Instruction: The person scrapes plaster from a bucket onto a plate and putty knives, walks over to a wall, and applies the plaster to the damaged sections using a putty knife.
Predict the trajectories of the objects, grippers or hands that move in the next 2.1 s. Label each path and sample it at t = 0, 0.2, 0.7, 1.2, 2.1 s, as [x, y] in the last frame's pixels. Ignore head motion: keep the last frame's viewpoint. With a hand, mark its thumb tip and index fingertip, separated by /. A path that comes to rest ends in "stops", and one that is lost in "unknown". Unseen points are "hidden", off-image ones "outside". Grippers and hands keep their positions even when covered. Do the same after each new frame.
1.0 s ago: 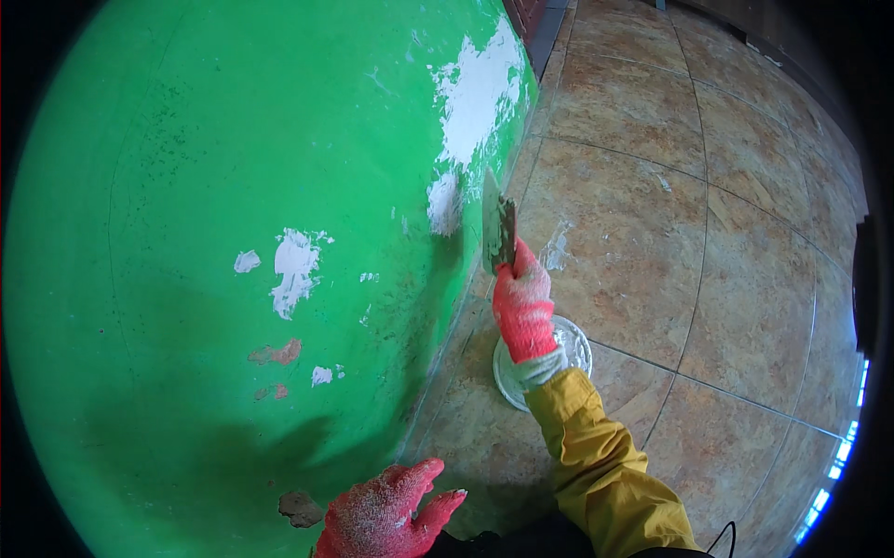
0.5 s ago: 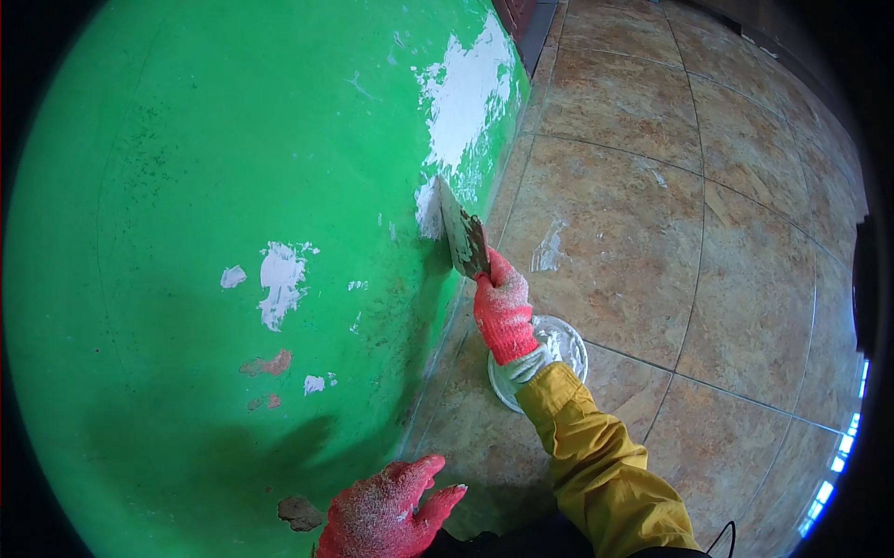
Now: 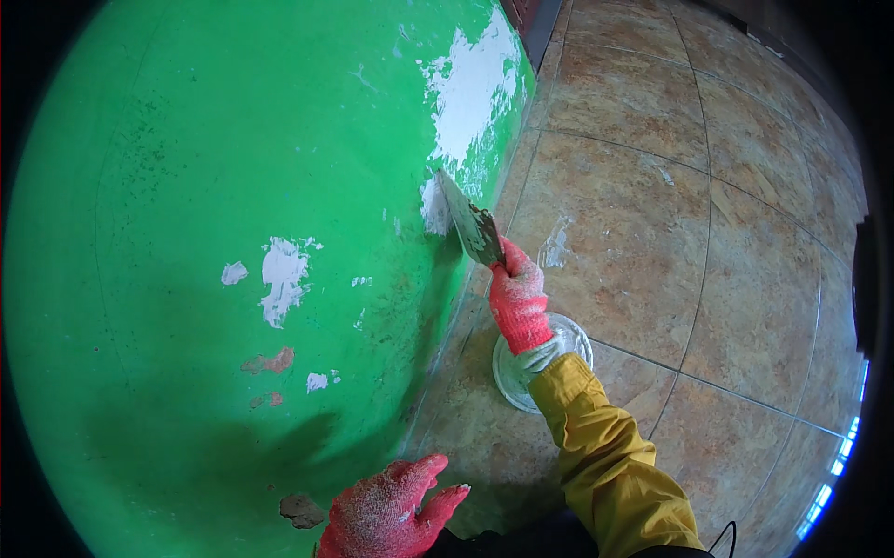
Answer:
plaster-covered putty knife: [474, 225] [465, 231] [449, 237] [480, 240] [435, 225]
right hand: [502, 267]/[492, 232] [494, 273]/[483, 239] [487, 292]/[474, 258] [492, 284]/[492, 252] [417, 290]/[433, 244]

